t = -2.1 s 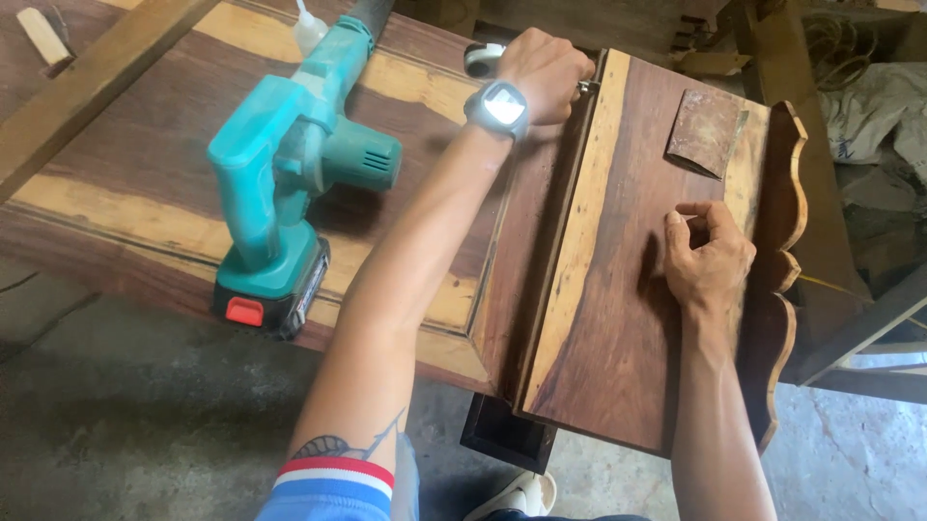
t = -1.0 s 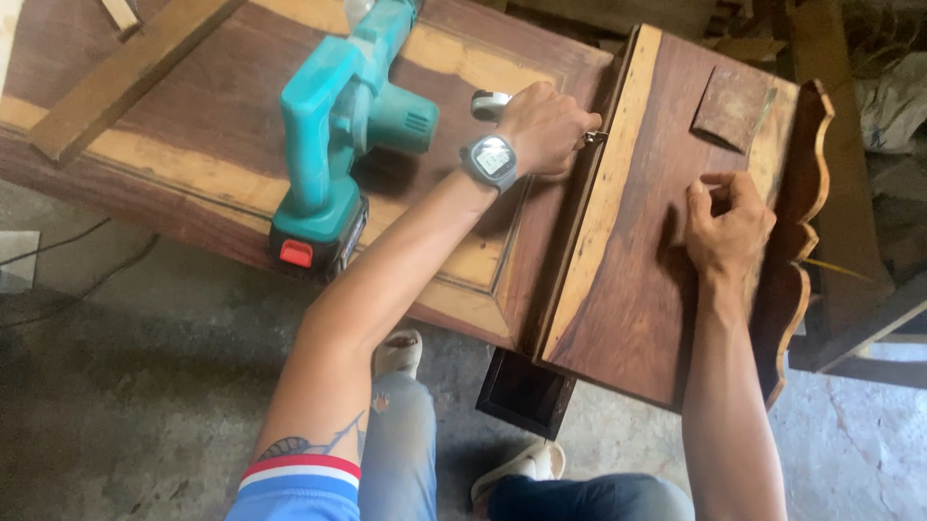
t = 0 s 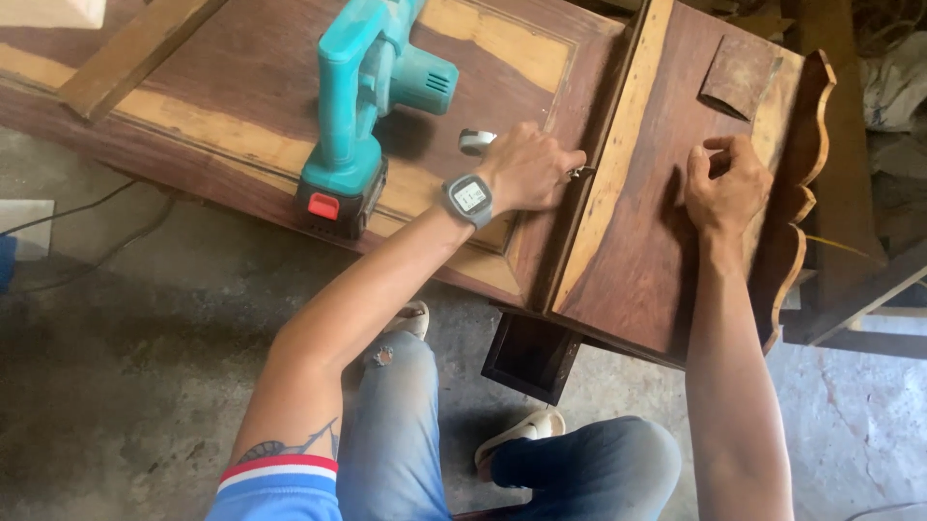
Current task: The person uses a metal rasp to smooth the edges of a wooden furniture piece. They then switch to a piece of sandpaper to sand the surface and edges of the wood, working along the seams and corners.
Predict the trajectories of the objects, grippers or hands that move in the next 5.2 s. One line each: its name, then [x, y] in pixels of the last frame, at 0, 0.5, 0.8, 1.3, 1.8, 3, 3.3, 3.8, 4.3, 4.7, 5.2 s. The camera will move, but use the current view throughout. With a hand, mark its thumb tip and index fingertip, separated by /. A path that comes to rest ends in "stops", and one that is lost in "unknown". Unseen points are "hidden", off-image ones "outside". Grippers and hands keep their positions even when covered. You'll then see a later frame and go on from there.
white utility knife: [517, 152] [505, 179] [500, 195] [486, 223] [473, 260] [464, 128] [464, 148] stops
folded brown sandpaper: [737, 77] [737, 77] [737, 77] [737, 77] [737, 77] [730, 73] [721, 85] [707, 96] [646, 115] [599, 109] [667, 118]
left hand: [538, 162]/[557, 173] [529, 190]/[541, 201] [522, 205]/[542, 213] [514, 232]/[531, 238] [508, 272]/[522, 272] [501, 125]/[490, 104] [549, 222]/[544, 200] [571, 243]/[575, 245] [561, 246]/[563, 236] [554, 231]/[553, 224] [569, 221]/[574, 194]
right hand: [702, 148]/[706, 150] [698, 146]/[705, 148] [696, 145]/[705, 147] [694, 145]/[703, 146] [693, 144]/[702, 144] [691, 100]/[743, 77] [684, 113]/[718, 112] [689, 95]/[707, 109] [636, 143]/[637, 111] [590, 146]/[602, 99] [694, 138]/[688, 91]

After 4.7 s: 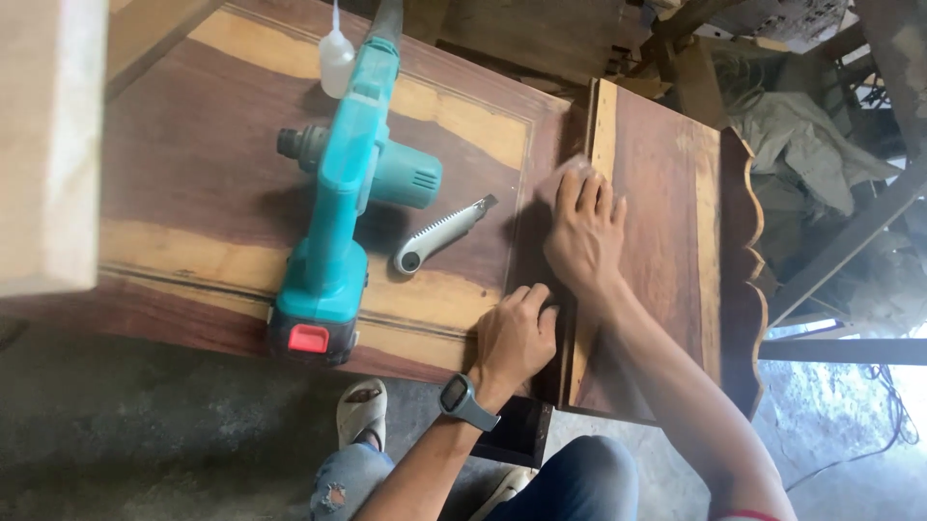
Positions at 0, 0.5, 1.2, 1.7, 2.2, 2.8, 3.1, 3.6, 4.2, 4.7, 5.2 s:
folded brown sandpaper: [569, 185] [652, 203] [566, 270] [566, 265] [569, 255] [578, 259] [571, 275] [570, 262] [616, 236] [589, 191] [588, 134]
left hand: [551, 313]/[546, 303] [567, 303]/[562, 272] [560, 284]/[547, 286] [564, 275]/[559, 250] [553, 259]/[541, 228] [572, 292]/[555, 338] [567, 305]/[555, 337] [578, 279]/[567, 258] [621, 251]/[600, 231] [576, 226]/[574, 195] [570, 165]/[589, 122]
right hand: [563, 219]/[569, 175] [676, 219]/[666, 178] [624, 283]/[635, 237] [643, 205]/[650, 172] [649, 200]/[652, 169] [646, 201]/[651, 168] [639, 200]/[645, 165] [647, 199]/[652, 165] [628, 201]/[643, 170] [646, 197]/[650, 165] [654, 197]/[656, 164]

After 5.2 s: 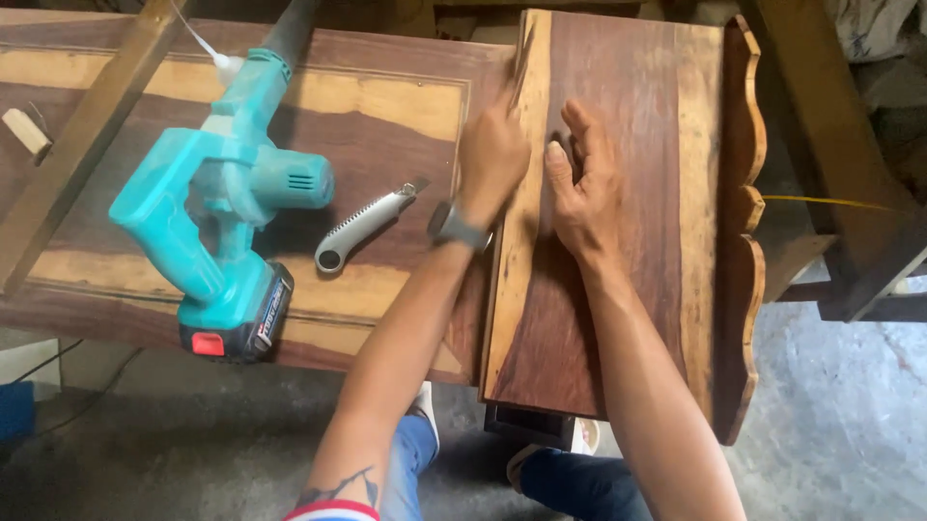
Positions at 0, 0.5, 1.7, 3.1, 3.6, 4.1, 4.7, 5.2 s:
folded brown sandpaper: [517, 80] [521, 56] [513, 70] [508, 202] [520, 53] [517, 86] [528, 67] [525, 77]
left hand: [507, 121]/[520, 64] [501, 111]/[527, 57] [510, 88]/[519, 53] [503, 243]/[502, 193] [517, 77]/[534, 56] [508, 130]/[509, 85] [522, 108]/[515, 49] [528, 88]/[518, 46]

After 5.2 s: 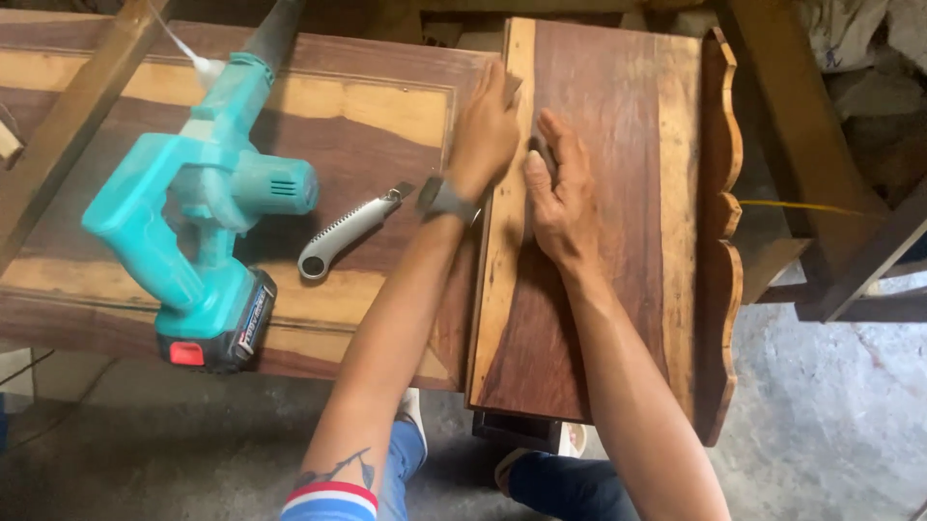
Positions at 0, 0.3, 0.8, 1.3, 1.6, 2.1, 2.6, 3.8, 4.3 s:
folded brown sandpaper: [505, 87] [512, 55] [515, 46] [468, 238] [489, 279] [548, 263] [515, 257] [501, 264] [475, 298]
left hand: [509, 98]/[498, 56] [508, 73]/[503, 26] [503, 78]/[513, 6] [481, 266]/[479, 217] [510, 330]/[482, 263] [507, 345]/[468, 255] [487, 323]/[485, 269] [439, 274]/[470, 249] [448, 287]/[471, 268]
right hand: [531, 157]/[545, 110] [532, 154]/[545, 109] [550, 149]/[555, 109] [544, 204]/[532, 161] [496, 342]/[516, 279] [558, 276]/[554, 313] [499, 283]/[520, 284] [481, 280]/[503, 284] [444, 332]/[480, 297]

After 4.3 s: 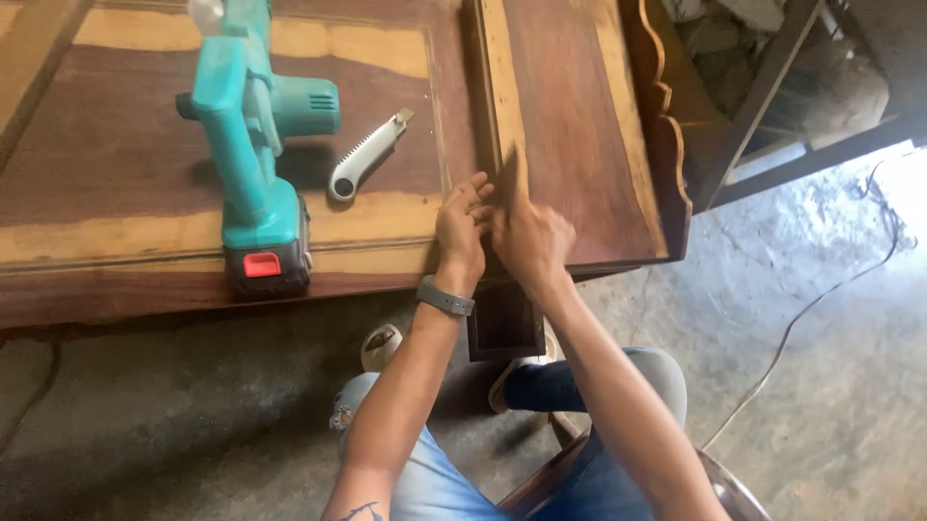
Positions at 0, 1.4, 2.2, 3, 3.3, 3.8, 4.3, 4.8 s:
folded brown sandpaper: [511, 178] [514, 103] hidden [502, 89] [492, 105] [477, 128] [493, 113] [502, 32]
left hand: [471, 188]/[482, 174] [482, 179]/[488, 161] [471, 169]/[486, 162] [446, 160]/[481, 163] [454, 150]/[482, 156] [476, 148]/[473, 143] [510, 130]/[491, 87] [540, 34]/[504, 16]
right hand: [492, 209]/[510, 182] [489, 133]/[539, 126] [529, 228]/[518, 200] [479, 135]/[472, 95] [473, 148]/[474, 98] [522, 76]/[497, 62] [571, 32]/[548, 16] [576, 33]/[551, 20]

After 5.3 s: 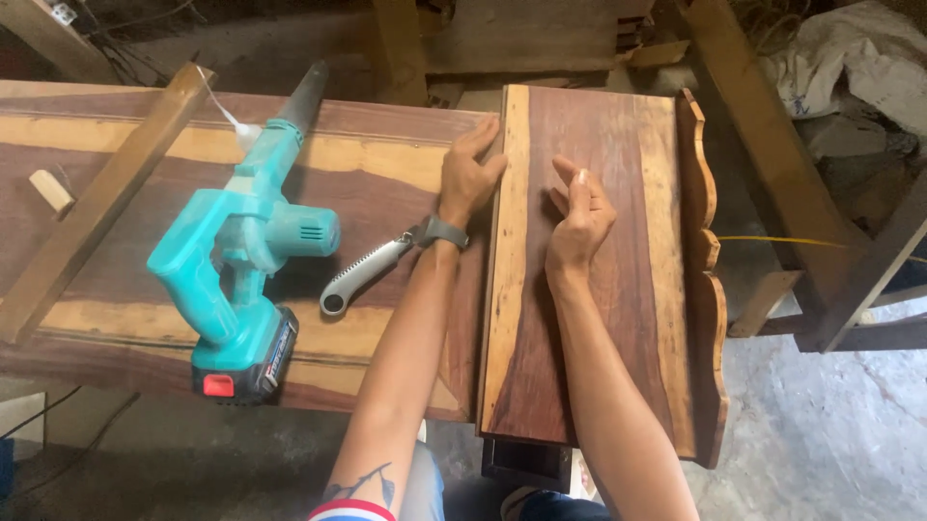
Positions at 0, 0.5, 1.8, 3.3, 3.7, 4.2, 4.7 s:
folded brown sandpaper: [492, 145] [488, 128] [479, 116] [489, 138] [486, 143] [499, 130] [480, 158]
left hand: [507, 159]/[501, 119] [506, 123]/[502, 104] [474, 90]/[479, 80] [495, 114]/[493, 118] [476, 112]/[484, 117] [507, 93]/[487, 101] [497, 130]/[471, 128]
right hand: [581, 174]/[556, 157] [578, 176]/[552, 160] [577, 177]/[549, 169] [561, 180]/[541, 173] stops

